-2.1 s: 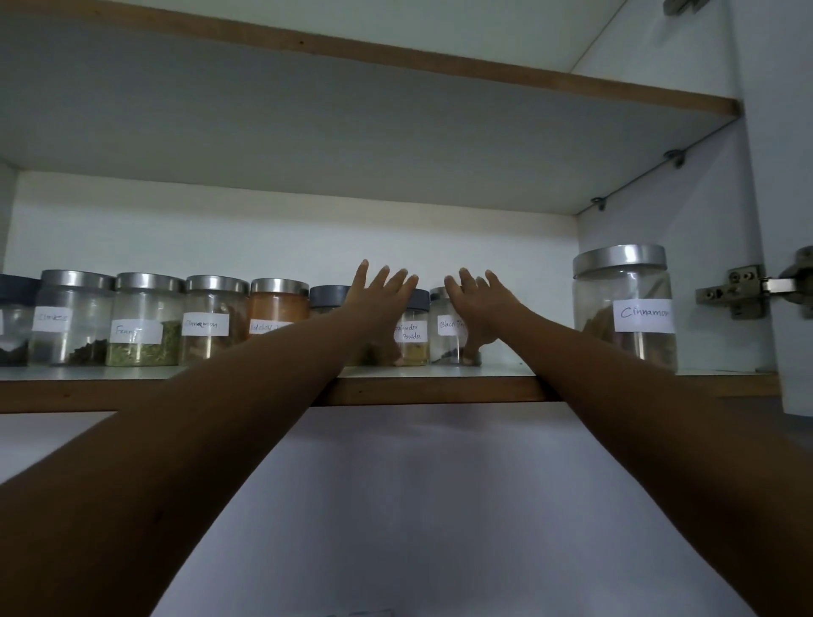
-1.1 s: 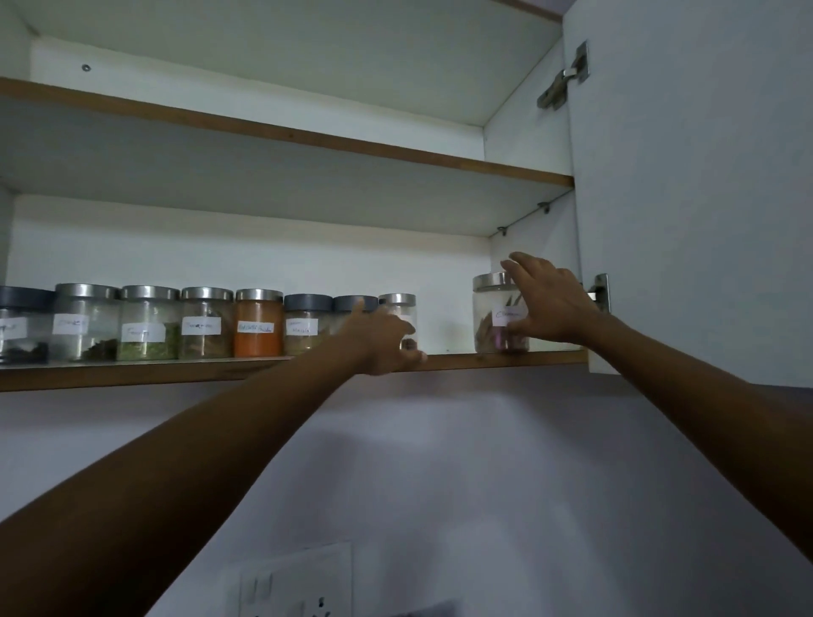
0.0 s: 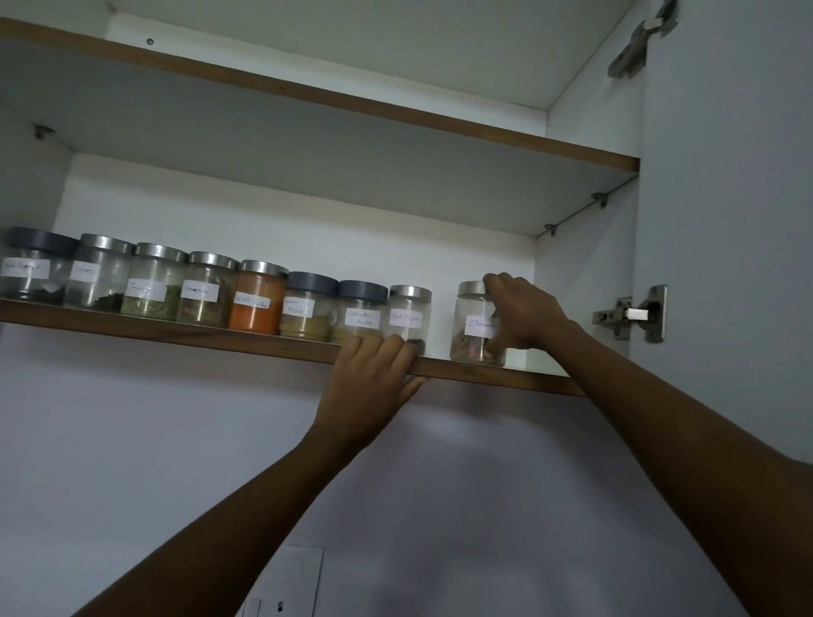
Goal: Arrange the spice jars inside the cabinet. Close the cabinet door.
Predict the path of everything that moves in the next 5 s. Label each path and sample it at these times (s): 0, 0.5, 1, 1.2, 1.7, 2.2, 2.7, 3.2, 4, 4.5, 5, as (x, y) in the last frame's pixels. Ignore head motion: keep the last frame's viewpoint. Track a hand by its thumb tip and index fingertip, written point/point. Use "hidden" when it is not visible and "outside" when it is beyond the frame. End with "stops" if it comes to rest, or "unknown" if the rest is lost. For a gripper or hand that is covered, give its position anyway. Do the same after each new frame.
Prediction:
glass cinnamon jar with silver lid: (479, 324) (458, 327) (452, 327) (451, 328) (457, 325) (457, 325) (457, 325) (457, 325) (457, 325) (457, 325) hidden
wooden cabinet door with white inner face: (727, 229) (727, 229) (727, 229) (727, 229) (727, 229) (727, 229) (727, 229) outside hidden hidden outside
left hand: (421, 372)/(405, 351) (425, 365)/(406, 343) (423, 365)/(406, 341) (423, 365)/(406, 340) (424, 375)/(401, 357) (420, 442)/(418, 361) outside unknown
right hand: (483, 351)/(489, 293) (462, 346)/(463, 299) (453, 342)/(454, 292) (453, 342)/(456, 295) (469, 323)/(484, 298) (518, 354)/(526, 345) outside unknown

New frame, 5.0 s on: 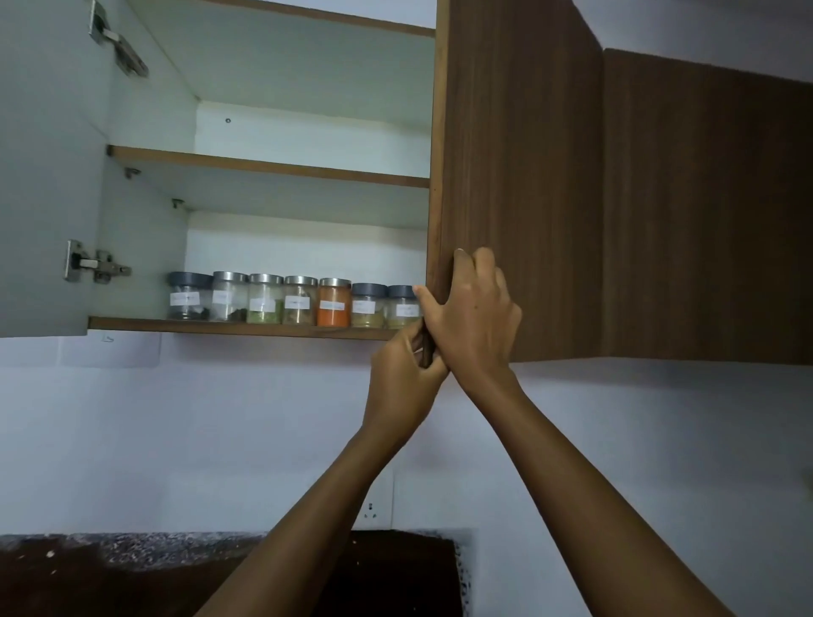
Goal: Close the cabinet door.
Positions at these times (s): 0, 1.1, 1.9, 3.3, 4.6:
wooden cabinet door with white inner face: (521, 184) (495, 236) (483, 223) stops
wooden cabinet door with white inner face: (51, 165) (51, 165) (51, 165) outside (227, 173)
left hand: (451, 345)/(444, 324) (362, 350)/(360, 327) (189, 323)/(196, 296) outside (345, 350)/(327, 311)
right hand: (417, 283)/(457, 256) (357, 320)/(386, 281) (235, 301)/(250, 298) outside (335, 280)/(364, 262)

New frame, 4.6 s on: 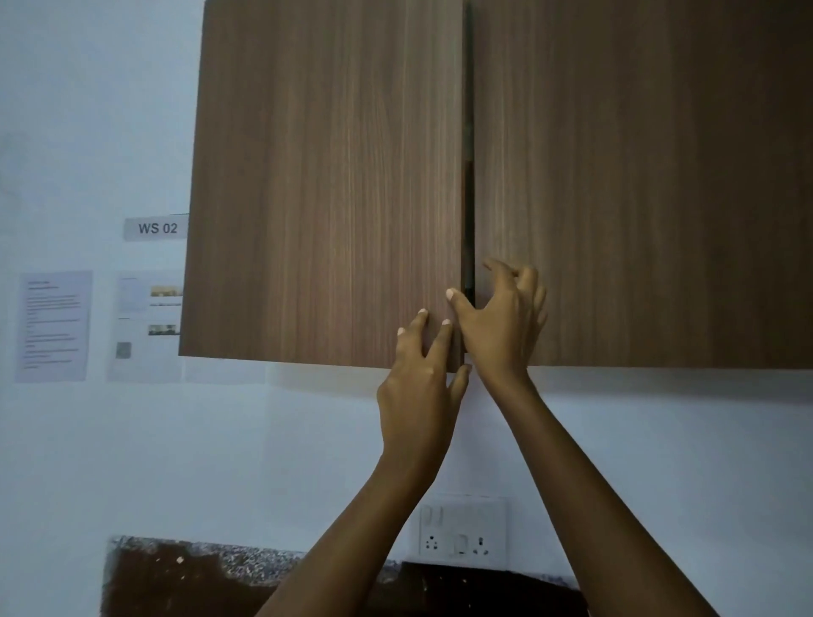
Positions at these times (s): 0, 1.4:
wooden cabinet door with white inner face: (327, 178) (335, 206)
left hand: (469, 366)/(445, 320) (438, 381)/(443, 340)
right hand: (454, 283)/(484, 259) (468, 349)/(498, 310)

